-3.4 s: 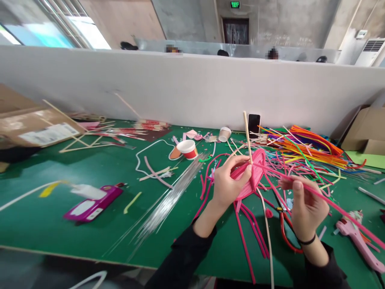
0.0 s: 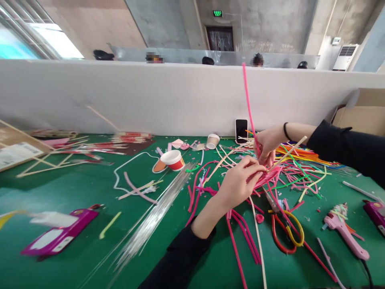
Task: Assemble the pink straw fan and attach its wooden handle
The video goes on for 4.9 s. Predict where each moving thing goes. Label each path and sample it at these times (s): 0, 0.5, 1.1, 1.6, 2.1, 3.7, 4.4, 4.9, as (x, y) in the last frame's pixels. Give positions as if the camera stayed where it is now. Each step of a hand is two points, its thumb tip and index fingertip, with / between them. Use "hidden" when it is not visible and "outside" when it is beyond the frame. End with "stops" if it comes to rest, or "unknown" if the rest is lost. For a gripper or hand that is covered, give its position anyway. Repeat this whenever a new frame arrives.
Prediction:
pink woven fan with wooden stick handle: (265, 177) (273, 177) (253, 176) (249, 177) (253, 169) (246, 181) (274, 195) (261, 181)
long pink pipe cleaner: hidden (253, 111) (292, 227) (275, 187) (265, 165) (263, 171) hidden hidden
left hand: (260, 172)/(268, 171) (273, 174)/(278, 172) (251, 159)/(256, 158) (247, 160)/(250, 160) (256, 166)/(256, 159) (249, 166)/(253, 166) (277, 202)/(277, 196) (264, 181)/(258, 182)

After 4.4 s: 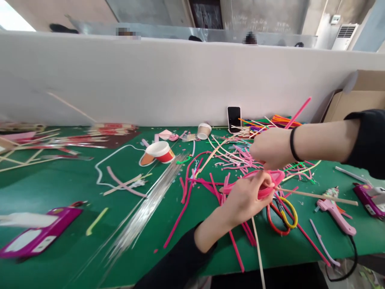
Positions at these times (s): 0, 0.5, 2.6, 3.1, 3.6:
pink woven fan with wooden stick handle: (268, 183) (254, 170) (204, 207) (200, 188) (259, 171)
long pink pipe cleaner: hidden hidden (243, 160) (273, 173) hidden
left hand: (271, 190)/(270, 184) (257, 171)/(251, 171) unknown

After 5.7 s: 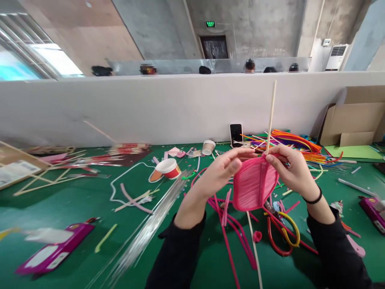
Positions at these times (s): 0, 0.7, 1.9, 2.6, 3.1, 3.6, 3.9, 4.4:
pink woven fan with wooden stick handle: (256, 183) (246, 231) (248, 217) (247, 219) (255, 191) (249, 184) (251, 206) (254, 192)
left hand: (257, 163)/(261, 154) (268, 165)/(270, 174) (255, 159)/(267, 163) (256, 172)/(255, 173) (250, 201)/(272, 162) (254, 162)/(252, 168) (252, 163)/(248, 171) (247, 200)/(269, 156)
right hand: (263, 156)/(262, 159) (259, 172)/(255, 176) (262, 165)/(264, 169) (264, 179)/(267, 180) (264, 159)/(266, 162) (269, 161)/(267, 165) (268, 171)/(269, 171) (264, 158)/(263, 159)

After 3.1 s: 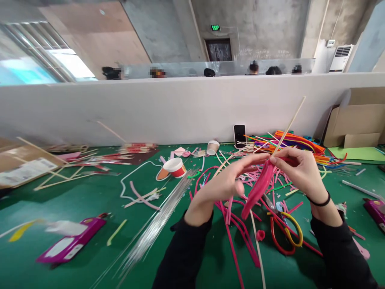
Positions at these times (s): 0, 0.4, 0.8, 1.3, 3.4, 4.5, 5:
pink woven fan with wooden stick handle: (259, 189) (253, 183) (256, 203) (258, 190) (244, 205) (250, 143) (256, 145)
left hand: (255, 197)/(275, 162) (258, 161)/(256, 167) (257, 162)/(252, 170) (253, 196)/(273, 156) (293, 215)/(304, 209) (219, 141)/(215, 128) (226, 143)/(229, 139)
right hand: (268, 159)/(270, 162) (272, 161)/(271, 164) (272, 170)/(273, 170) (268, 158)/(267, 159) (283, 148)/(283, 154) (296, 135)/(293, 143) (307, 131)/(297, 136)

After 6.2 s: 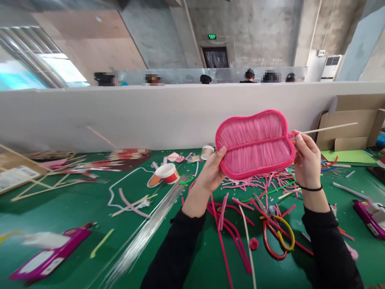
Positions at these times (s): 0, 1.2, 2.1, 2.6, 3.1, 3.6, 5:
pink woven fan with wooden stick handle: (255, 144) (257, 160) (254, 142) (252, 143) (250, 163) (248, 143) (250, 153)
left hand: (227, 147)/(231, 147) (226, 153)/(232, 149) (225, 152)/(224, 136) (221, 151)/(218, 161) (227, 156)/(229, 155) (231, 158)/(230, 159) (222, 148)/(223, 141)

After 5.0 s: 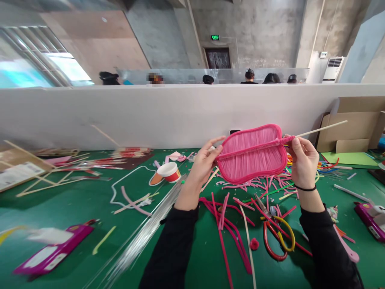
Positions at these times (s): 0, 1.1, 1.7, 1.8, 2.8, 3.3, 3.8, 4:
pink woven fan with wooden stick handle: (251, 153) (252, 143) (256, 143) (254, 139) (261, 151) (257, 155) (254, 145) (259, 146)
left hand: (224, 148)/(225, 141) (223, 148)/(217, 132) (224, 158)/(230, 147) (228, 153)/(229, 158) (228, 159)/(229, 148) (223, 156)/(228, 149) (223, 153)/(227, 152) (228, 151)/(228, 144)
right hand: (294, 139)/(292, 140) (300, 138)/(298, 139) (304, 137)/(302, 137) (303, 137)/(302, 136) (306, 135)/(302, 137) (303, 137)/(301, 136) (306, 138)/(306, 137) (305, 138)/(306, 137)

